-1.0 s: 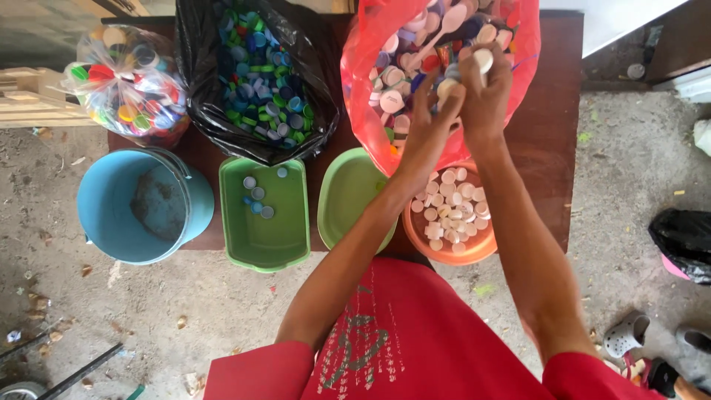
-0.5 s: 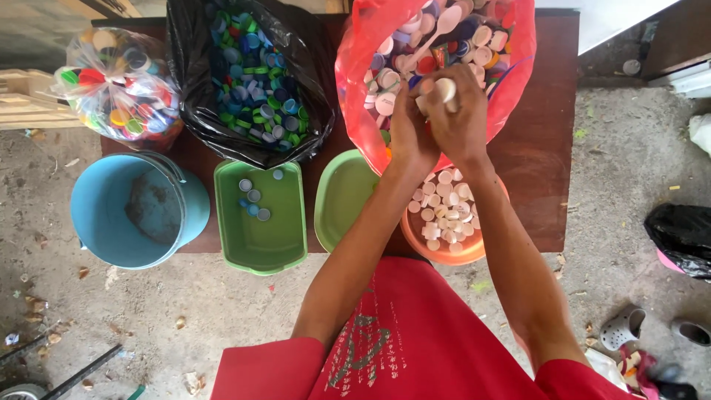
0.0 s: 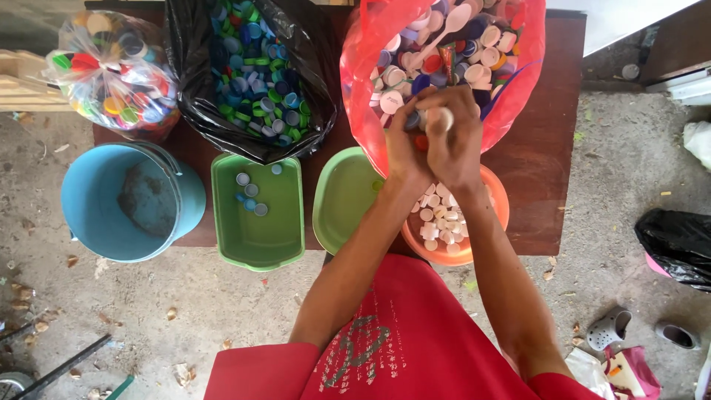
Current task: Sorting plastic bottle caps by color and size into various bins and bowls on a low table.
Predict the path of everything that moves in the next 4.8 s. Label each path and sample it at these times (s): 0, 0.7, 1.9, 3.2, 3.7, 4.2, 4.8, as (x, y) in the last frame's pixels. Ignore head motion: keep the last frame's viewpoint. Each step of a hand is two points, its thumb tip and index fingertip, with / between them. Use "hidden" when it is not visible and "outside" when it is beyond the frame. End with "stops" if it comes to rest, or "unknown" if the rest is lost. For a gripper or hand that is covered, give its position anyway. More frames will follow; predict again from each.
handful of mostly white bottle caps: (429, 120) (429, 142) (420, 179) (402, 202) (398, 200) (398, 209) (389, 205)
white bottle cap: (441, 119) (443, 138) (480, 201) hidden hidden hidden hidden
left hand: (409, 103)/(427, 97) (408, 121)/(427, 114) (409, 153)/(424, 156) (387, 178)/(403, 182) (386, 181)/(404, 184) (391, 185)/(409, 190) (382, 182)/(399, 187)
right hand: (432, 108)/(425, 105) (463, 132)/(444, 99) (483, 208)/(484, 187) (410, 231)/(429, 211) (428, 229)/(438, 209) (403, 231)/(407, 212) (463, 221)/(469, 206)

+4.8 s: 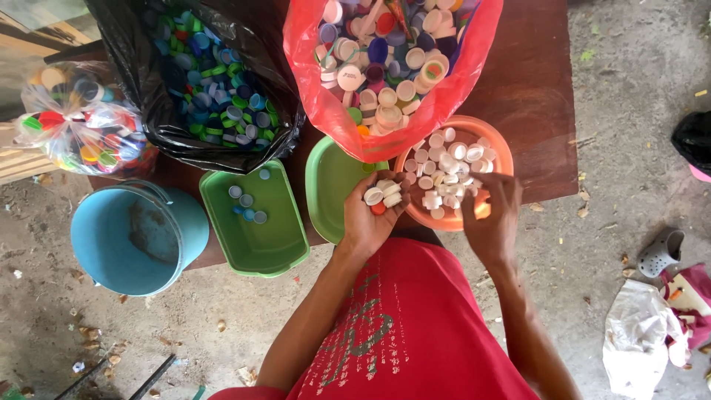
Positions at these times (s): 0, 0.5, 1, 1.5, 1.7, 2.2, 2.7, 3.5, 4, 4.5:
handful of mostly white bottle caps: (383, 196) (391, 193) (396, 191) (395, 190) (395, 190) (401, 191) (402, 194) (405, 199) (411, 201) (402, 238)
left hand: (371, 174)/(390, 175) (381, 174)/(398, 177) (386, 171)/(402, 174) (381, 168)/(396, 172) (378, 167)/(392, 174) (388, 167)/(400, 177) (393, 168)/(405, 179) (397, 174)/(407, 183) (404, 176)/(418, 180) (411, 224)/(408, 233)
right hand: (465, 195)/(469, 178) (402, 211)/(412, 192) (408, 209)/(418, 188) (410, 204)/(418, 190) (411, 206)/(418, 194) (465, 200)/(471, 189) (434, 205)/(440, 191) (444, 195)/(449, 177) (419, 212)/(422, 184) (402, 215)/(391, 206)

